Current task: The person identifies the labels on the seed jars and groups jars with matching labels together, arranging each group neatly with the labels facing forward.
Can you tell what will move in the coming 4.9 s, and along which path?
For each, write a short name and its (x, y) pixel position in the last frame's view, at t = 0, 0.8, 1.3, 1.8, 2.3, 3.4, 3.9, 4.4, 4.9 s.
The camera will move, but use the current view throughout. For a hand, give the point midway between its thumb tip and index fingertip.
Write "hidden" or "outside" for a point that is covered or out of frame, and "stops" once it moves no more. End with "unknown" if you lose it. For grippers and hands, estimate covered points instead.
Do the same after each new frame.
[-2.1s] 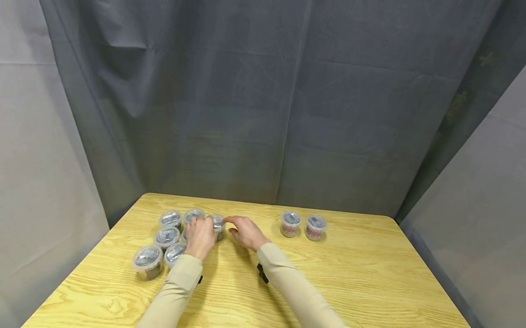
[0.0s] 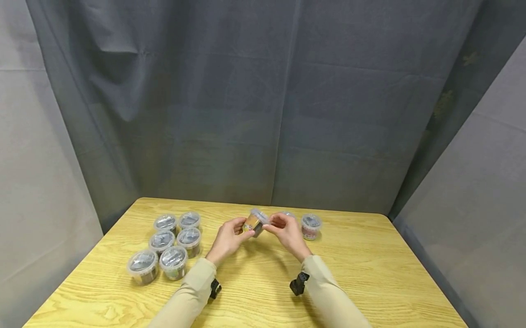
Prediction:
seed jar with yellow label: (256, 223) (262, 224) (264, 224) (266, 225) (266, 225) (272, 225) (272, 225) (280, 230) (287, 239)
left hand: (259, 222) (269, 226) (268, 225) (272, 225) (273, 225) (277, 225) (278, 225) (282, 224) (293, 228)
right hand: (273, 222) (279, 222) (282, 222) (284, 221) (284, 221) (290, 221) (289, 221) (296, 226) (301, 234)

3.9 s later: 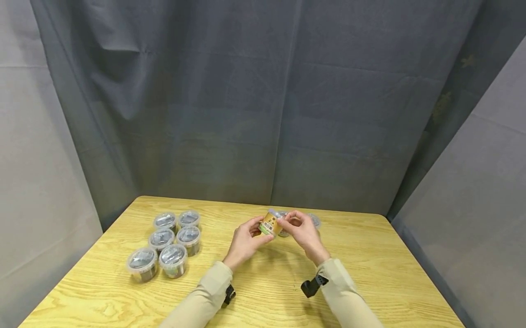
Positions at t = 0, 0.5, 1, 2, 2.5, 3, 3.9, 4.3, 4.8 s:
seed jar with yellow label: (271, 224) (279, 229) (287, 237) (311, 246) (316, 247) stops
left hand: (277, 224) (281, 223) (292, 227) (312, 241) (315, 245) (315, 245) (316, 245) (310, 242) (291, 236)
right hand: (289, 220) (295, 225) (300, 233) (323, 245) (329, 248) (331, 248) (329, 244) (330, 232) (314, 232)

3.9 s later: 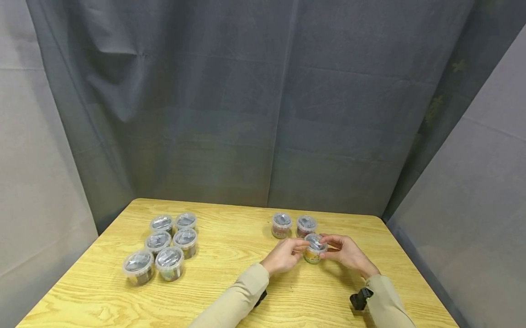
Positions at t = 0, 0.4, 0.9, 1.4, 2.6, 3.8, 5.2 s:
seed jar with teal label: (170, 262) (170, 262) (170, 262) (170, 262) (170, 262) (170, 264) (205, 248)
left hand: (312, 247) (306, 243) (287, 237) (264, 237) (201, 246) (178, 265) (211, 247)
right hand: (325, 245) (327, 234) (310, 233) (286, 237) (224, 253) (189, 262) (221, 247)

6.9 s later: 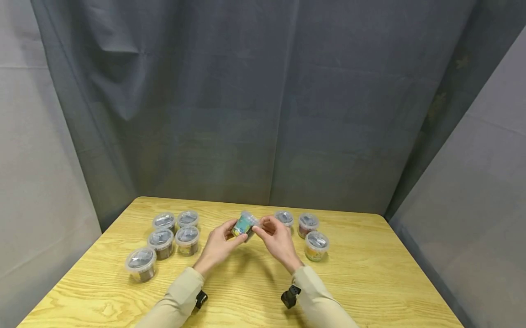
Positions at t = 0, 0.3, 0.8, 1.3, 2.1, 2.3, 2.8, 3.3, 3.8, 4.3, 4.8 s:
seed jar with teal label: (244, 227) (247, 225) (253, 223) (257, 224) (261, 225) (261, 225) (262, 224) (263, 224) (266, 226) (275, 227) (282, 234)
left hand: (251, 224) (255, 225) (259, 225) (262, 226) (263, 226) (264, 227) (265, 226) (267, 226) (272, 228) (279, 229) (285, 221)
right hand: (263, 224) (265, 224) (272, 221) (275, 221) (279, 222) (279, 221) (281, 222) (281, 222) (284, 222) (293, 222) (297, 228)

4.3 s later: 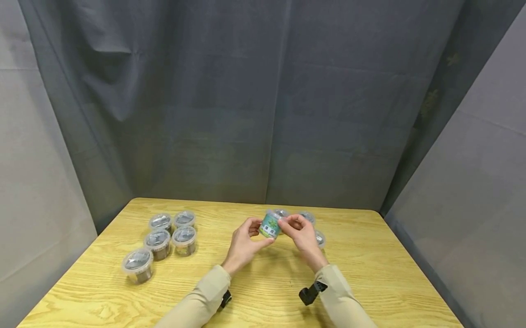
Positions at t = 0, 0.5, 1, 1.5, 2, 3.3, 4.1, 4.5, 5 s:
seed jar with teal label: (271, 225) (278, 232) (289, 242) (308, 251) (318, 261) (325, 269) stops
left hand: (276, 227) (281, 219) (294, 232) (308, 244) (319, 254) (325, 267) (321, 257) (307, 249) (284, 239)
right hand: (289, 221) (293, 226) (304, 236) (320, 244) (334, 256) (338, 266) (335, 256) (325, 242) (304, 240)

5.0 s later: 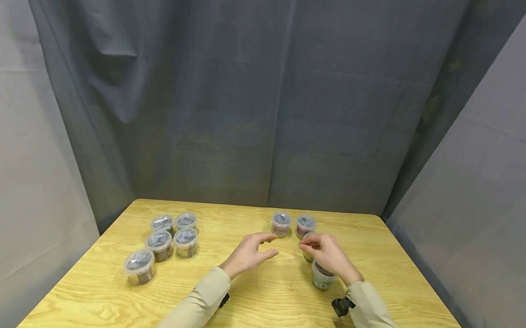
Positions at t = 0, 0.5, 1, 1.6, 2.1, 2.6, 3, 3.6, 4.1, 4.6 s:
seed jar with yellow label: (187, 242) (187, 242) (187, 242) (187, 242) (186, 242) (189, 243) (199, 243) (216, 236) (228, 234) (237, 226)
left hand: (285, 242) (259, 242) (239, 235) (207, 234) (197, 240) (196, 246) (206, 244) (222, 236) (236, 228) (240, 223)
right hand: (305, 243) (280, 246) (255, 247) (227, 243) (209, 240) (207, 243) (213, 240) (229, 232) (244, 229) (255, 225)

